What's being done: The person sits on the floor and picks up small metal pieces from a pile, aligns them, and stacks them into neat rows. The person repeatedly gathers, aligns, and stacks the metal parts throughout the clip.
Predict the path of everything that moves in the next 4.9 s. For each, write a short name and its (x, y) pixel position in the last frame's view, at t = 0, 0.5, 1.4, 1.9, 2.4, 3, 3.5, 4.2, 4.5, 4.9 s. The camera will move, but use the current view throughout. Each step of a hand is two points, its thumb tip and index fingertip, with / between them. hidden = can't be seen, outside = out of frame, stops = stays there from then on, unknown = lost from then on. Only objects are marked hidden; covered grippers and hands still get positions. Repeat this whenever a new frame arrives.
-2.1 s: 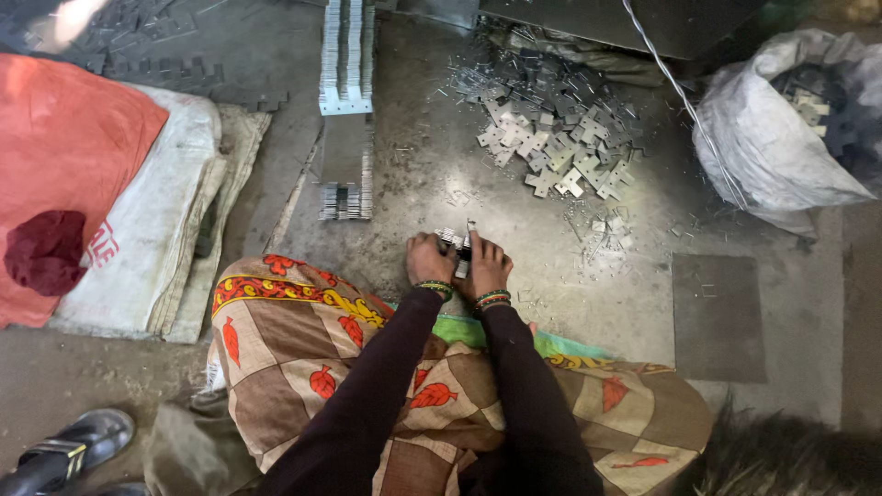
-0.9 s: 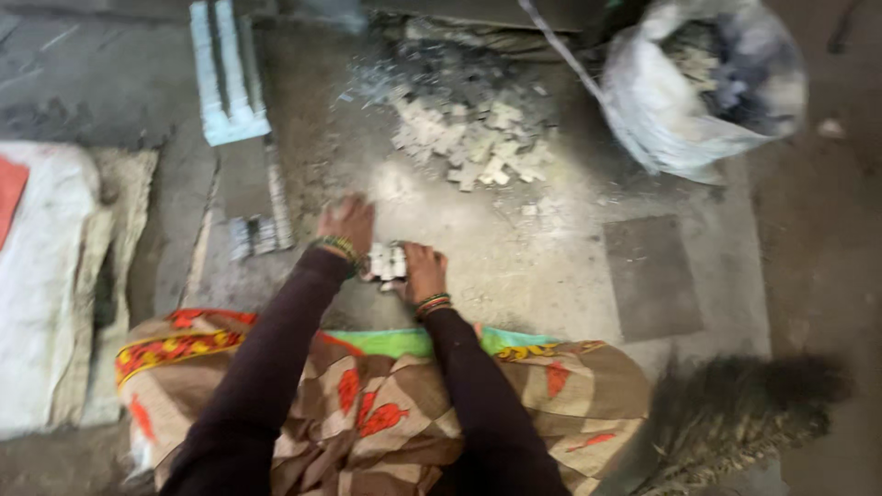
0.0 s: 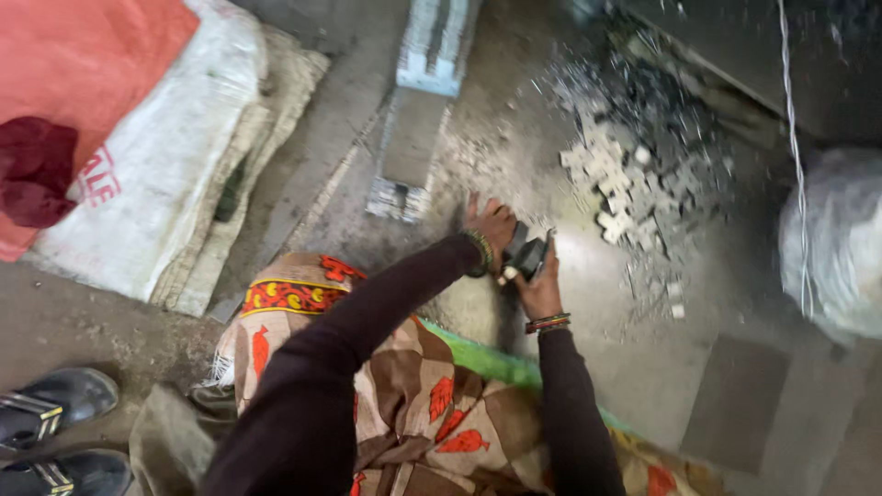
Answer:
stack of notched metal plates: (525, 254) (423, 101) stops
bundle of notched metal plates: hidden hidden hidden hidden hidden (507, 262) (503, 253) (492, 266) (484, 258) (478, 253)
pile of loose metal plates: (634, 165) (634, 165) (640, 137) (616, 141) (642, 143) (590, 163) stops
left hand: (498, 278)/(510, 219) (412, 136)/(403, 37) (497, 242)/(515, 197) (523, 266)/(533, 240) (531, 278)/(539, 257) (519, 266)/(524, 251) (503, 233)/(508, 236) (501, 224)/(514, 248) (493, 223)/(506, 247) (481, 214)/(499, 233)
right hand: (506, 272)/(553, 234) (426, 132)/(452, 67) (652, 142)/(690, 128) (654, 149)/(692, 128) (589, 187)/(633, 159) (647, 269)/(671, 258) (549, 265)/(559, 260) (561, 255)/(604, 237) (549, 262)/(568, 253) (573, 267)/(584, 246)

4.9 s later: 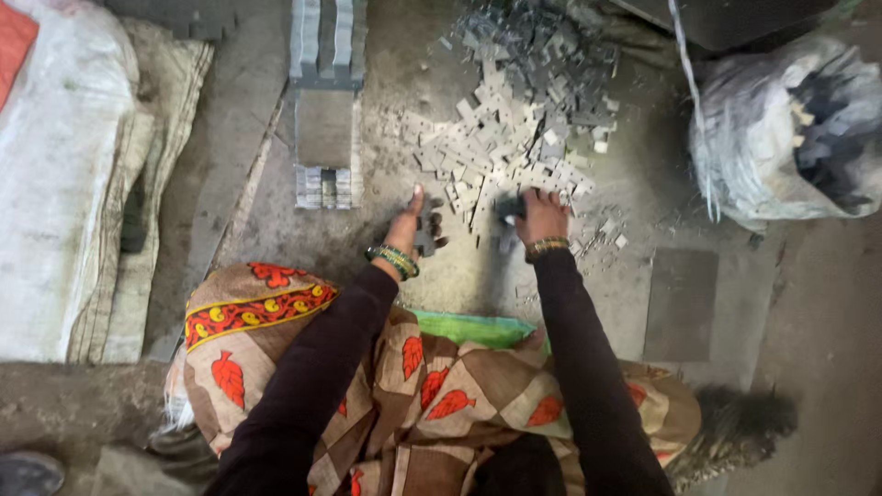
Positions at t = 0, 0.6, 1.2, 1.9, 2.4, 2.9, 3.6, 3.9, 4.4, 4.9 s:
bundle of notched metal plates: (426, 230) (422, 242) (432, 232) (425, 229) (409, 204) (398, 198) (400, 194) (394, 197) (396, 182) (417, 200)
left hand: (420, 189)/(442, 205) (416, 210)/(433, 221) (424, 201)/(449, 216) (416, 192)/(440, 202) (379, 179)/(418, 178) (366, 173)/(405, 164) (372, 174)/(403, 171) (373, 175)/(402, 171) (411, 195)/(411, 187) (393, 177)/(423, 174)
right hand: (519, 224)/(526, 201) (558, 186)/(563, 159) (505, 260)/(509, 223) (506, 196)/(488, 185) (477, 165)/(478, 143) (459, 133)/(426, 101) (439, 147)/(441, 95) (446, 158)/(445, 147) (427, 123)/(438, 102) (500, 153)/(518, 114)

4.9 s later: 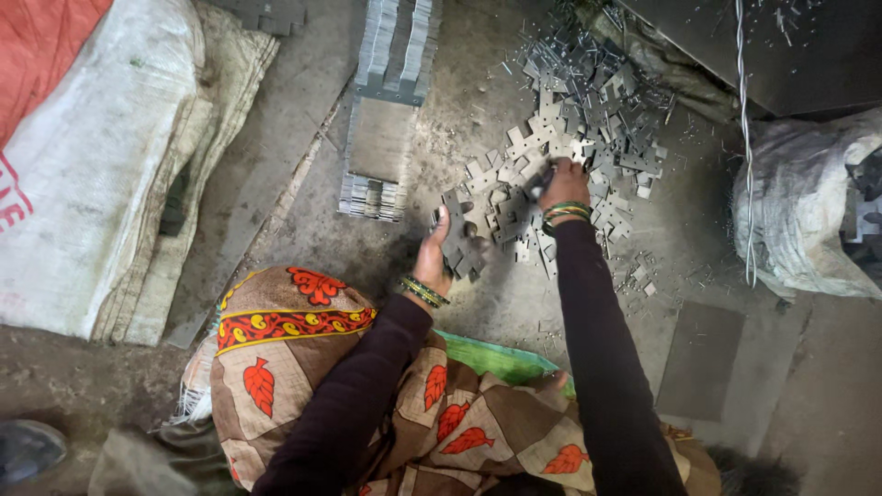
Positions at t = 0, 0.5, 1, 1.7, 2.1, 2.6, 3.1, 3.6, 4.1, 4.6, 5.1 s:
bundle of notched metal plates: (458, 236) (455, 238) (465, 258) (469, 260) (459, 285) (473, 279) (474, 275) (475, 268) (479, 271) (474, 266) (464, 250)
left hand: (438, 210)/(467, 210) (438, 215)/(474, 219) (460, 225)/(484, 239) (459, 233)/(485, 242) (464, 252)/(481, 269) (476, 247)/(490, 263) (480, 248)/(493, 258) (478, 247)/(489, 249) (485, 247)/(493, 256) (484, 250)/(495, 251) (474, 234)/(482, 232)
right hand: (539, 193)/(564, 157) (518, 233)/(533, 208) (536, 257)/(549, 235) (502, 331)/(521, 316) (523, 306)/(536, 287) (528, 292)/(540, 281) (564, 277)/(571, 269) (600, 230)/(622, 210) (570, 284)/(557, 262) (570, 287)/(564, 268) (545, 234)/(557, 227)

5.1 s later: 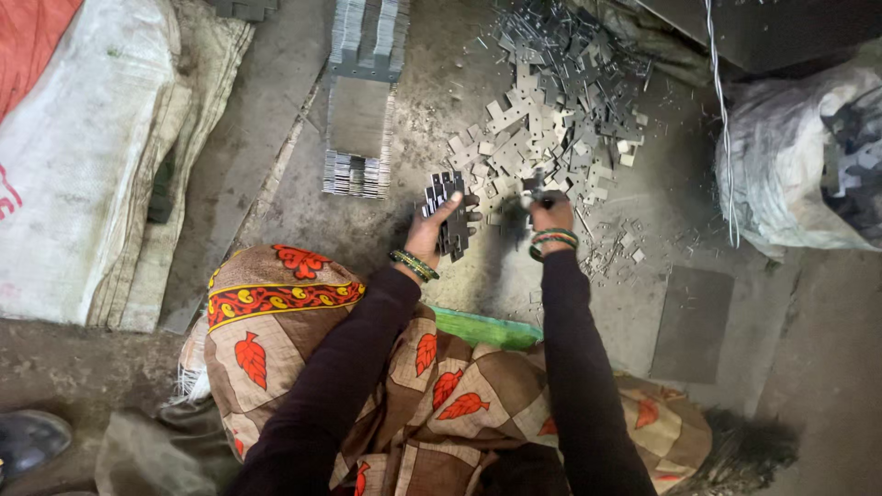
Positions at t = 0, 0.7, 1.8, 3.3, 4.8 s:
right hand: (531, 201)/(544, 194) (542, 229)/(555, 221) (536, 240)/(553, 218) (548, 228)/(565, 234) (547, 221)/(551, 213)

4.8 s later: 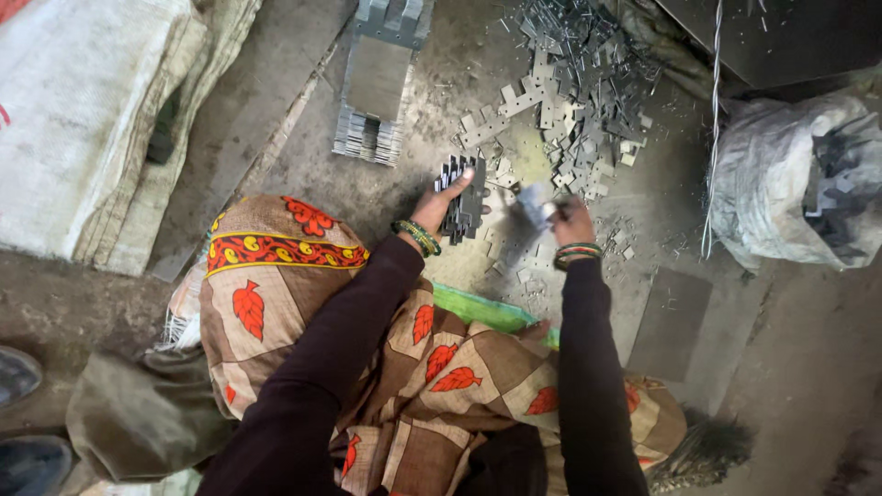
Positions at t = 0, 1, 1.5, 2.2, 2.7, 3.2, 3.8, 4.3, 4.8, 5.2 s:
bundle of notched metal plates: (462, 197) (487, 198) (484, 207) (484, 218) (464, 199) (454, 179) (462, 169) (457, 174) stops
left hand: (467, 175)/(476, 182) (504, 208)/(490, 180) (482, 180)/(503, 194) (475, 187)/(496, 192) (453, 165)/(480, 174) (439, 152)/(459, 151) (444, 148)/(464, 147) (442, 148)/(467, 152) (433, 140)/(463, 137) (432, 138)/(462, 137)
right hand: (552, 207)/(556, 198) (535, 214)/(539, 210) (542, 214)/(561, 189) (555, 274)/(557, 240) (550, 181)/(544, 155) (524, 151)/(530, 125) (518, 206)/(517, 198) (517, 212)/(534, 202) (520, 222)/(517, 206) (541, 200)/(528, 195)

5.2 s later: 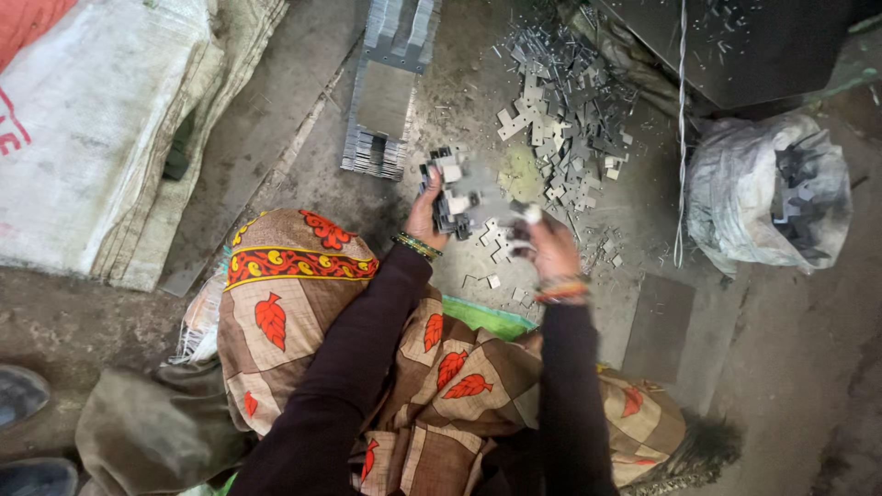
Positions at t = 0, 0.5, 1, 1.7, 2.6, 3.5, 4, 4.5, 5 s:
bundle of notched metal plates: (451, 193) (452, 186) (445, 209) (452, 214) (466, 237) (473, 246) (472, 250) (481, 237) (400, 98)
left hand: (431, 166)/(457, 164) (425, 167)/(458, 163) (404, 180)/(447, 173) (423, 183)/(465, 185) (446, 272)/(444, 195) (457, 271)/(465, 214) (455, 272)/(465, 217) (464, 268)/(460, 210) (391, 142)/(376, 61)
right hand: (532, 220)/(519, 215) (506, 246)/(520, 231) (576, 264)/(583, 258) (561, 254)/(575, 256) (473, 262)/(483, 223) (522, 243)/(510, 221) (510, 244)/(514, 211) (479, 260)/(489, 224) (409, 131)/(420, 64)

